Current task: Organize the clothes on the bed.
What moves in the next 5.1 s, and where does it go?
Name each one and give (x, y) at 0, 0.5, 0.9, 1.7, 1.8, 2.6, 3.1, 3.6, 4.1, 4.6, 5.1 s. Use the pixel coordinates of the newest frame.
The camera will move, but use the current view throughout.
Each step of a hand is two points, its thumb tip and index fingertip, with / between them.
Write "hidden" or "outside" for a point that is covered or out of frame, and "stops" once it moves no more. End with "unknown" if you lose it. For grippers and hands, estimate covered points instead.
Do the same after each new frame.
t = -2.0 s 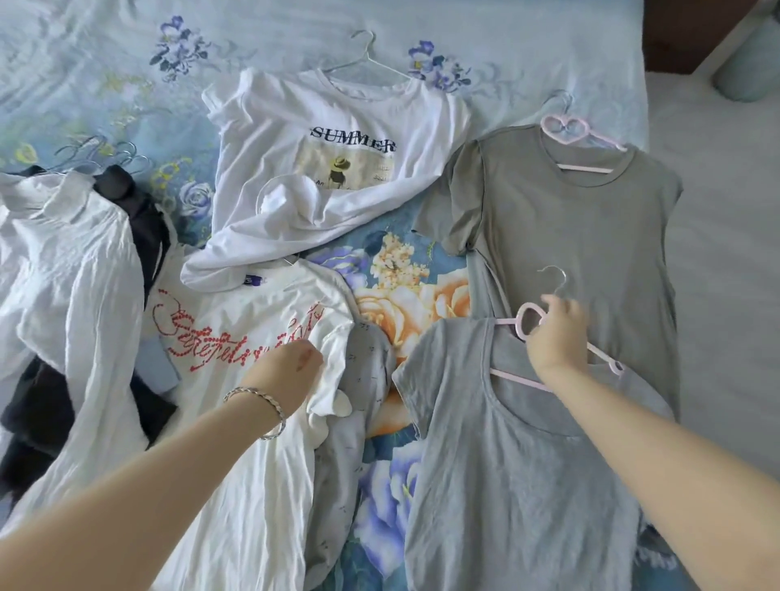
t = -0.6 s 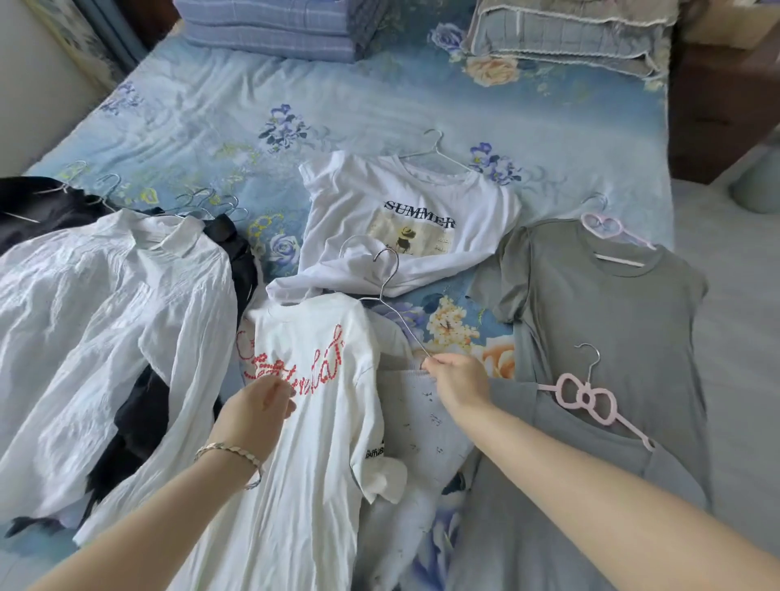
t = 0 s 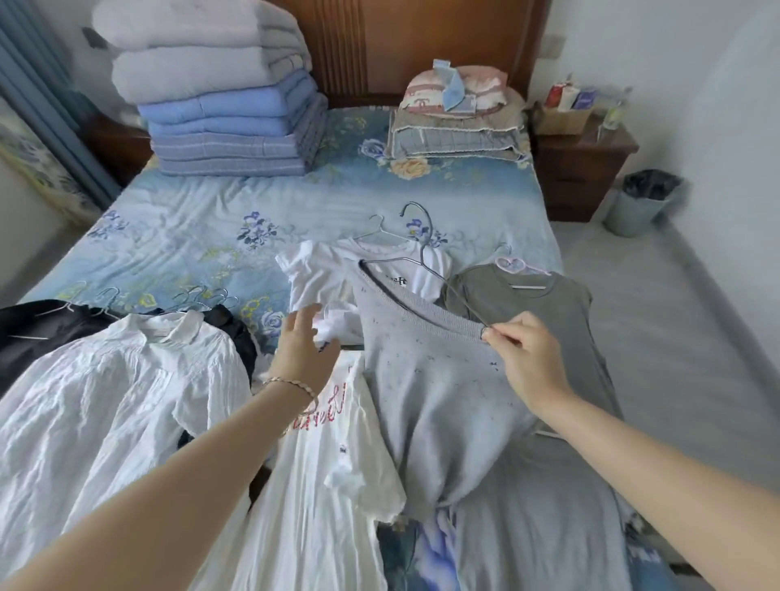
gray patterned knit top on wire hanger: (439, 396) (502, 402) (674, 518) (533, 550) (537, 549) (559, 451) stops
pair of white T-shirts, front one with red lettering: (327, 475) (327, 475) (327, 475) (327, 475) (327, 475) (327, 475) (320, 449) (323, 452) (325, 443) (355, 425) (365, 340)
left hand: (333, 339)/(324, 308) (403, 281)/(400, 282) (537, 448)/(525, 453) (500, 402)/(494, 407) (488, 388)/(484, 390) (270, 393)/(277, 394) (233, 429)/(259, 405) (245, 424)/(265, 414) (242, 428)/(262, 397) (273, 363)/(252, 326) (270, 279)/(220, 208)
right hand: (488, 327)/(486, 341) (658, 337)/(681, 365) outside (602, 400)/(618, 421) (592, 389)/(603, 407) (349, 374)/(351, 369) (352, 370)/(347, 365) (344, 385)/(354, 372) (366, 381)/(382, 396) (403, 320)/(428, 336) (432, 154)/(471, 182)

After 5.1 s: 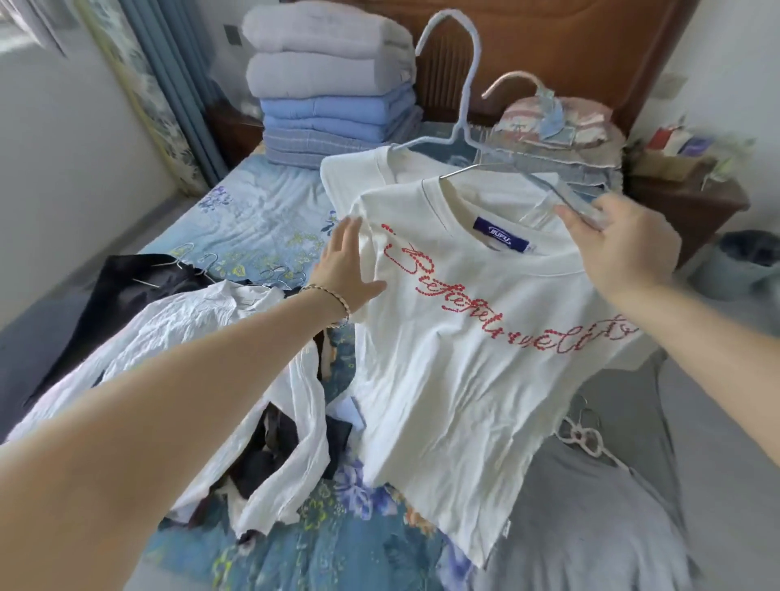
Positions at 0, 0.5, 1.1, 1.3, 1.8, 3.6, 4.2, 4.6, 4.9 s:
pair of white T-shirts, front one with red lettering: (475, 353) outside hidden outside (401, 409) outside stops
white SUMMER print T-shirt: (433, 300) (433, 300) (433, 300) (433, 300) (433, 300) hidden (416, 336) (402, 397) (388, 454)
left hand: (383, 281)/(356, 214) (237, 231)/(152, 113) outside (189, 332)/(194, 309) (358, 320)/(357, 315) unknown
right hand: (562, 203)/(595, 233) (555, 220)/(639, 289) unknown

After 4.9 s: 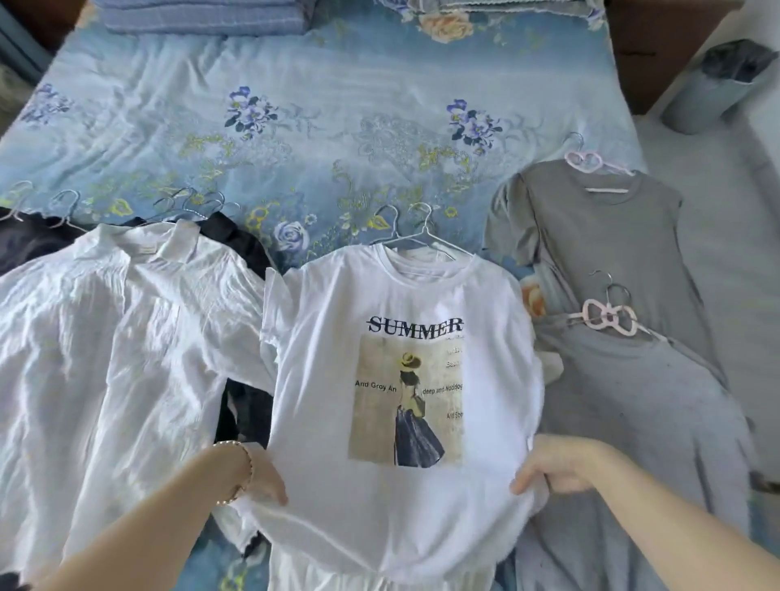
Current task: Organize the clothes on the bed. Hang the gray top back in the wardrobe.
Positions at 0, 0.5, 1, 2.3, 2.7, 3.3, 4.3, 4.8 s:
gray patterned knit top on wire hanger: (646, 426) (646, 426) (646, 426) (646, 426) (646, 426) (559, 457) outside hidden
white SUMMER print T-shirt: (405, 402) (403, 400) (402, 415) (388, 401) stops
right hand: (521, 506)/(496, 487) (507, 460)/(524, 464) (552, 573)/(556, 560) outside (748, 371)/(734, 374) (665, 333)/(669, 346) outside unknown

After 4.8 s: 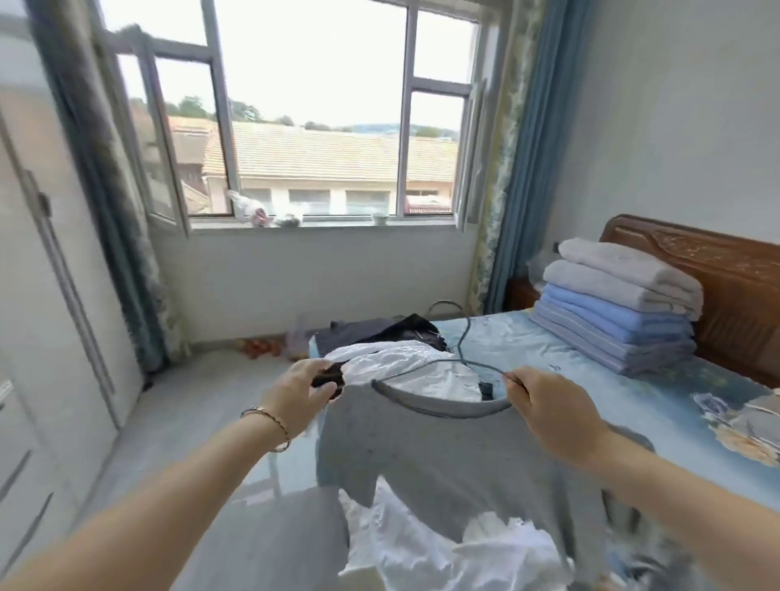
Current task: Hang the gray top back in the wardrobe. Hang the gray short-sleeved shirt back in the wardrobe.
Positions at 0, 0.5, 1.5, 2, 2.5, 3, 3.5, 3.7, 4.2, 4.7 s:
gray patterned knit top on wire hanger: (457, 469) (80, 521) outside hidden hidden hidden hidden hidden hidden hidden
left hand: (337, 379)/(327, 360) outside unknown
right hand: (505, 373)/(517, 396) (30, 353)/(78, 376) unknown

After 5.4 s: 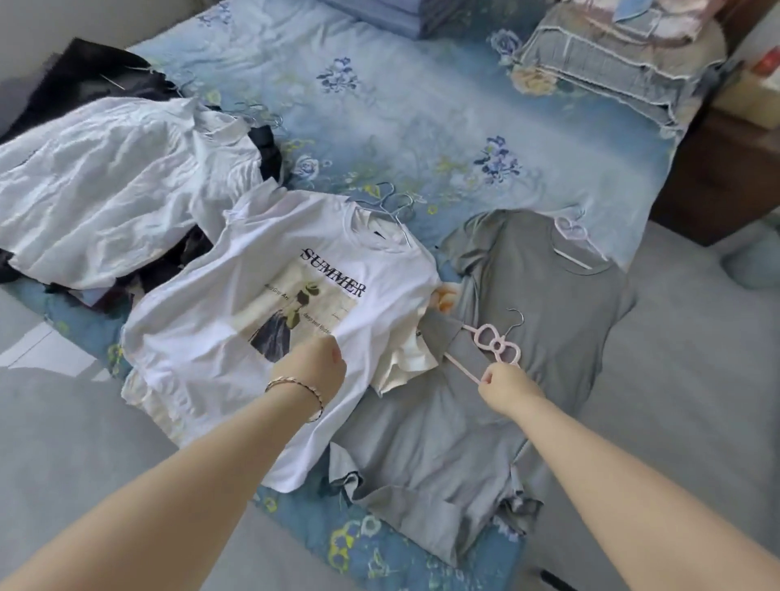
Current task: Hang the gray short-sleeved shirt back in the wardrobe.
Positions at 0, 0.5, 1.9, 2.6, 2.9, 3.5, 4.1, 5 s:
gray short-sleeved shirt on pink bow hanger: (439, 451) (432, 455) outside hidden hidden hidden hidden hidden
left hand: (328, 350)/(333, 361) (386, 331)/(389, 335) outside unknown
right hand: (487, 381)/(485, 382) (512, 386)/(524, 378) (399, 391)/(458, 489) unknown

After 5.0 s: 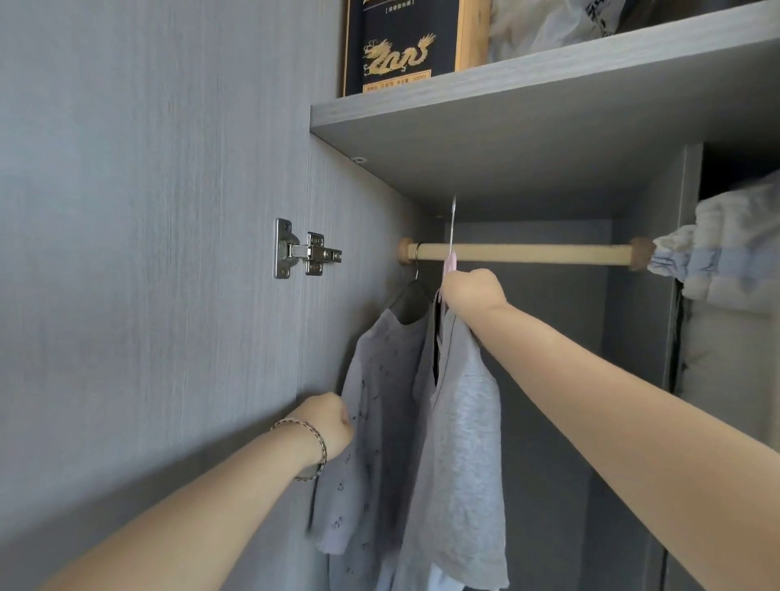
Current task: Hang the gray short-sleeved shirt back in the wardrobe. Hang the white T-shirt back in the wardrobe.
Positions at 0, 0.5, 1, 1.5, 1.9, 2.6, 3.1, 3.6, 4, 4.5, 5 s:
gray short-sleeved shirt on pink bow hanger: hidden hidden (449, 437) (421, 457) (414, 459) hidden hidden hidden hidden hidden hidden
left hand: (338, 420)/(346, 435) (350, 420)/(358, 431) (350, 426)/(358, 441) (349, 427)/(359, 442) (379, 480)/(379, 504) unknown

